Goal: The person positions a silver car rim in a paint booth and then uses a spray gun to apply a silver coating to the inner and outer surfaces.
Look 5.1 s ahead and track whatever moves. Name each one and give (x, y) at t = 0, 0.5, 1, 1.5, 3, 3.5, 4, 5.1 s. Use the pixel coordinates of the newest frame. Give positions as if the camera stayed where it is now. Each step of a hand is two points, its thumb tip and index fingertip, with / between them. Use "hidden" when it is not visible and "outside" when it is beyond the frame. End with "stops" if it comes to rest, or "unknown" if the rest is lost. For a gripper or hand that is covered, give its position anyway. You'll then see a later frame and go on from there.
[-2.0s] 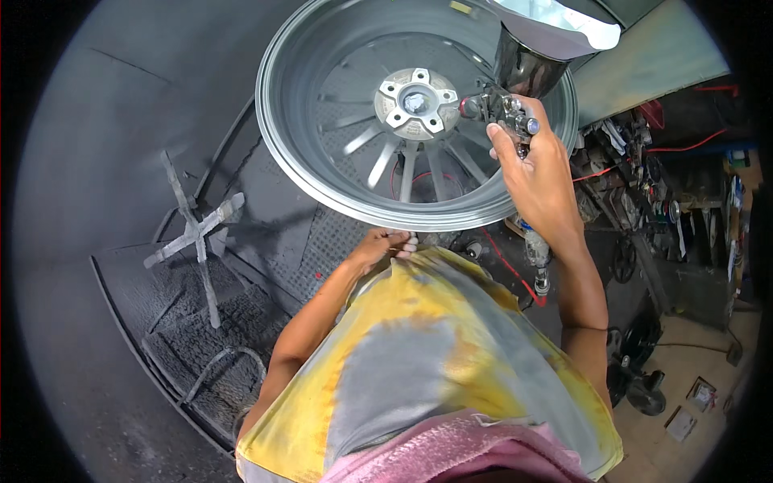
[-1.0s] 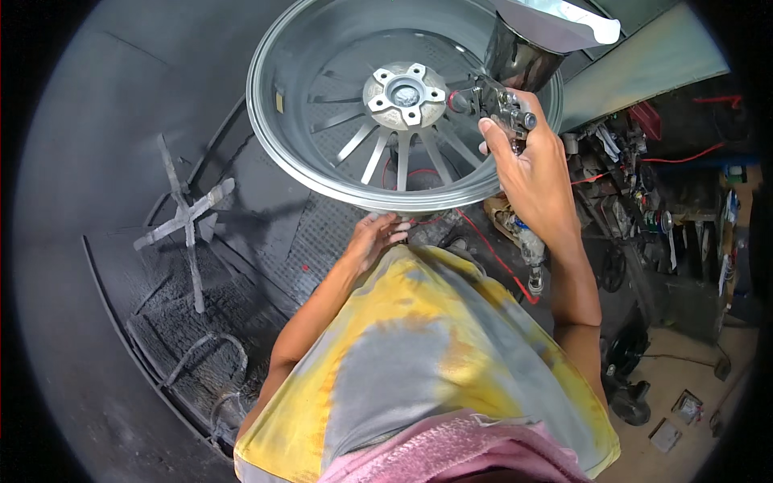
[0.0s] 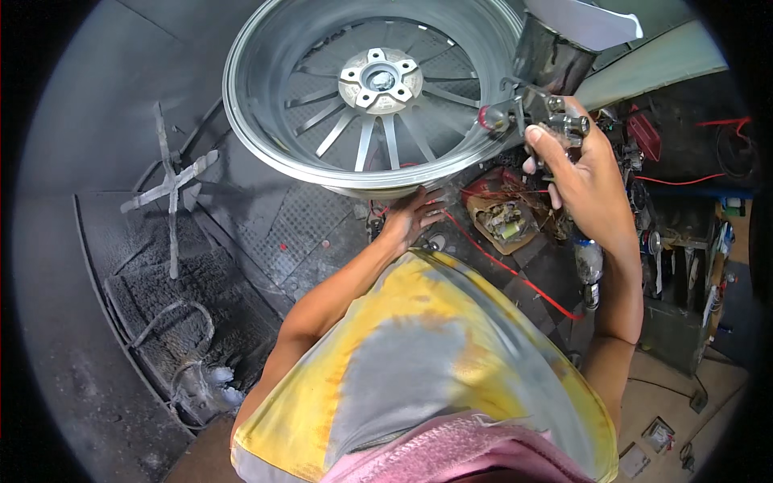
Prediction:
metal spray gun with paint cup: (543, 115) (554, 101) (550, 108) (568, 99) (569, 92) (553, 47) (543, 36) (532, 37)
left hand: (423, 189)/(434, 187) (344, 191)/(359, 190) (277, 155)/(285, 153) (330, 195)/(342, 206) (300, 175)/(304, 170) (338, 193)/(354, 194) (344, 196)/(357, 196) (312, 183)/(326, 187)
right hand: (535, 129)/(534, 122) (547, 113)/(545, 107) (543, 121)/(541, 118) (561, 112)/(559, 105) (565, 105)/(560, 100) (541, 55)/(547, 56) (531, 41)/(536, 44) (520, 46)/(523, 49)

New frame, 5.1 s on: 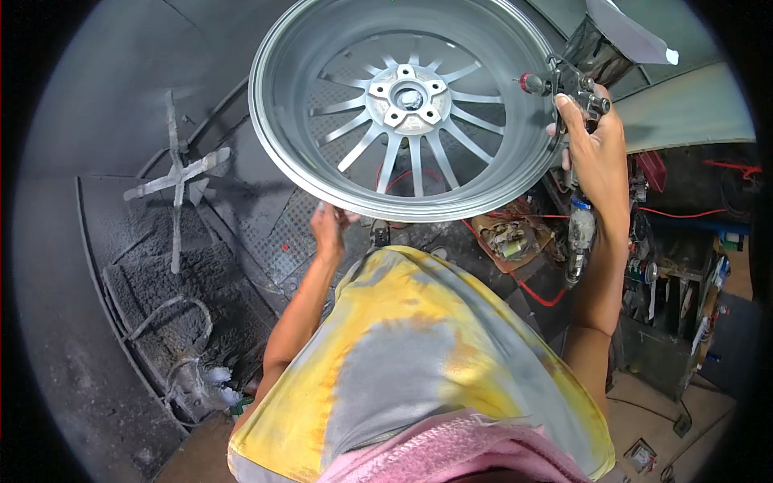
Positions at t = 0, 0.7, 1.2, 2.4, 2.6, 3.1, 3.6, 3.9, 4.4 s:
metal spray gun with paint cup: (574, 87) (576, 91) (580, 90) (583, 96) (588, 92) (542, 74) (517, 74) (493, 120) (452, 61)
left hand: (328, 195)/(342, 200) (296, 158)/(307, 159) (352, 203)/(367, 207) (314, 175)/(321, 174) (309, 166)/(315, 163) (305, 142)/(310, 139) (307, 154)/(312, 150) (340, 197)/(349, 197) (366, 210)/(376, 209)
right hand: (563, 96)/(562, 96) (566, 101)/(566, 99) (568, 100)/(568, 97) (571, 106)/(571, 101) (578, 100)/(577, 96) (529, 78)/(525, 77) (500, 83)/(495, 77) (483, 141)/(472, 129) (442, 83)/(444, 71)

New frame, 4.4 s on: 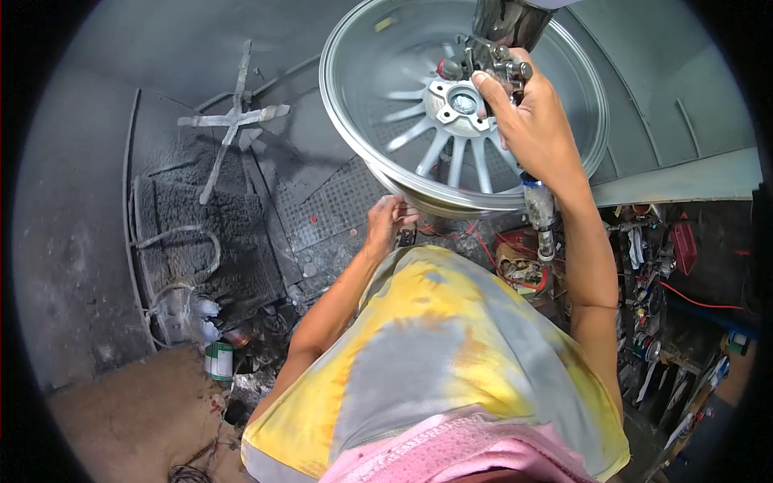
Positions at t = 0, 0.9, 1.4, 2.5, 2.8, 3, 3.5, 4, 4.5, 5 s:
metal spray gun with paint cup: (496, 64) (596, 153) (555, 151) (560, 56) (528, 86) (531, 43) (536, 48) (528, 58) (535, 82) (544, 59)
left hand: (396, 195)/(406, 198) (364, 167)/(374, 176) (371, 168)/(380, 177) (357, 131)/(362, 134) (357, 135)/(363, 136) (358, 137)/(365, 141) (372, 169)/(386, 180) (358, 159)/(371, 173) (353, 141)/(361, 145) (368, 163)/(379, 173)
right hand: (482, 79)/(490, 73) (586, 162)/(589, 160) (541, 162)/(540, 152) (541, 62)/(541, 66) (516, 99)/(513, 98) (516, 53)/(511, 54) (522, 55)/(519, 59) (514, 64)/(510, 69) (519, 89)/(519, 88) (527, 64)/(525, 64)

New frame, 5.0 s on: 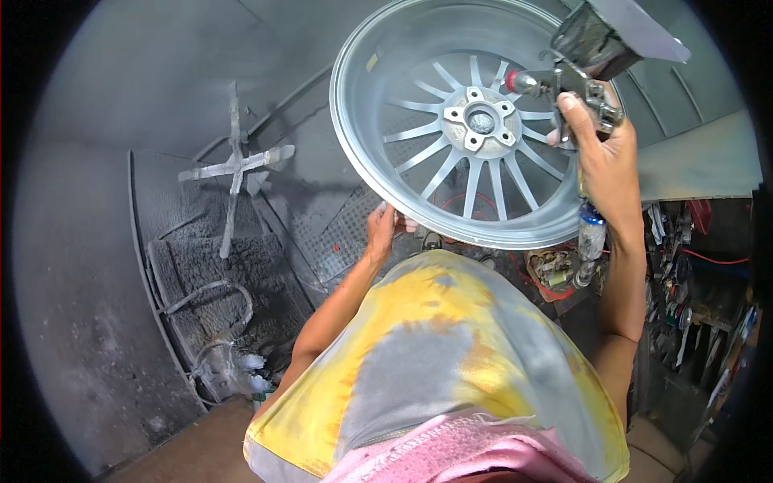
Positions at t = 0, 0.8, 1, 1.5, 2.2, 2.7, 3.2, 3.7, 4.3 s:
metal spray gun with paint cup: (580, 89) (569, 117) (578, 82) (562, 109) (544, 153) (566, 81) (564, 134) (611, 63) (583, 116)
left hand: (393, 198)/(404, 205) (433, 225)/(444, 235) (451, 235)/(458, 244) (377, 187)/(385, 194) (411, 217)/(419, 221) (395, 206)/(402, 211) (388, 199)/(394, 203) (387, 192)/(393, 196) (383, 193)/(388, 197)
right hand: (566, 98)/(559, 94) (557, 129)/(550, 125) (566, 92)/(556, 87) (550, 119)/(537, 111) (532, 163)/(525, 157) (554, 88)/(548, 85) (561, 149)/(552, 146) (597, 69)/(588, 67) (575, 132)/(564, 120)

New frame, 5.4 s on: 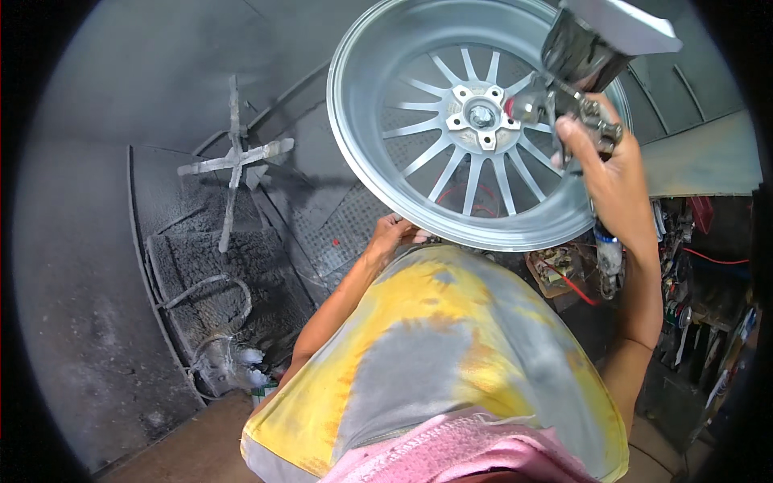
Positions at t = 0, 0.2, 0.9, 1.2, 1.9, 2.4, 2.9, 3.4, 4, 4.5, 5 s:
metal spray gun with paint cup: (572, 110) (535, 137) (573, 97) (571, 89) (586, 117) (654, 76) (685, 102) (522, 4) (708, 127) (748, 254) (713, 355)
left hand: (417, 215)/(421, 218) (418, 215)/(422, 218) (443, 276)/(441, 271) (446, 288)/(445, 286) (395, 225)/(397, 233) (360, 132)/(369, 133) (368, 114)/(377, 115) (461, 236)/(465, 241) (409, 198)/(420, 200) (418, 201)/(427, 209) (450, 212)/(459, 211)
right hand: (565, 119)/(558, 114) (527, 146)/(523, 144) (566, 108)/(557, 105) (559, 101)/(551, 97) (576, 132)/(566, 122) (640, 84)/(635, 82) (669, 110)/(660, 110) (484, 5)/(483, 14) unknown

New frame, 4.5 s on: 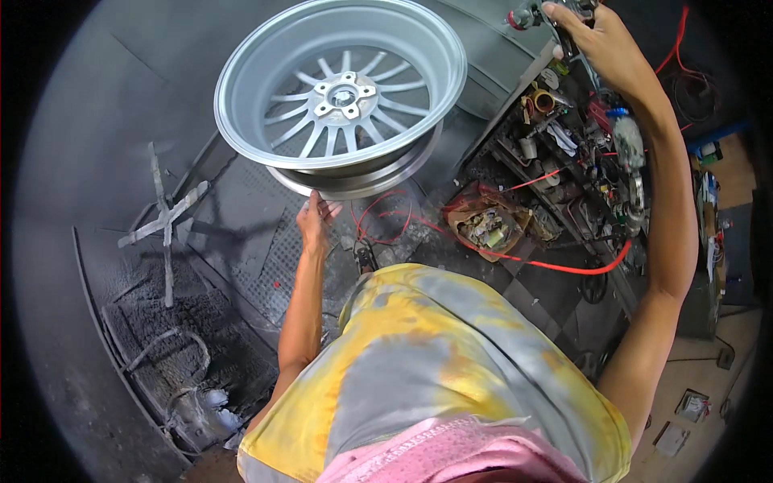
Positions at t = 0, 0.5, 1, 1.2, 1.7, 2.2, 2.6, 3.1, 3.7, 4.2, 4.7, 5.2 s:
silver car rim: (343, 98) (343, 101) (343, 98) (344, 97) (342, 99) (344, 99) (339, 97) (335, 100) (325, 100) (323, 104) (319, 107) (318, 109)
metal spray gun with paint cup: (568, 18) (578, 73) outside outside outside (572, 77) (506, 227) (560, 200) (547, 204) (494, 230) (491, 246) (522, 229)
left hand: (314, 190)/(324, 196) (343, 189)/(353, 189) (396, 176)/(404, 177) (399, 176)/(410, 178) (399, 180)/(412, 184) (379, 187)/(392, 188) (272, 187)/(278, 200) (201, 109)/(210, 131) (208, 72)/(201, 99) (245, 28)/(231, 50) outside/(284, 1) outside
right hand: (551, 8)/(541, 22) (572, 83)/(562, 86) (437, 9)/(438, 28) (318, 1)/(350, 20) outside (565, 84)/(560, 88) (500, 237)/(500, 228) (552, 205)/(555, 199) (536, 214)/(542, 205) (485, 237)/(492, 229) (482, 251)/(486, 244) (505, 232)/(516, 228)

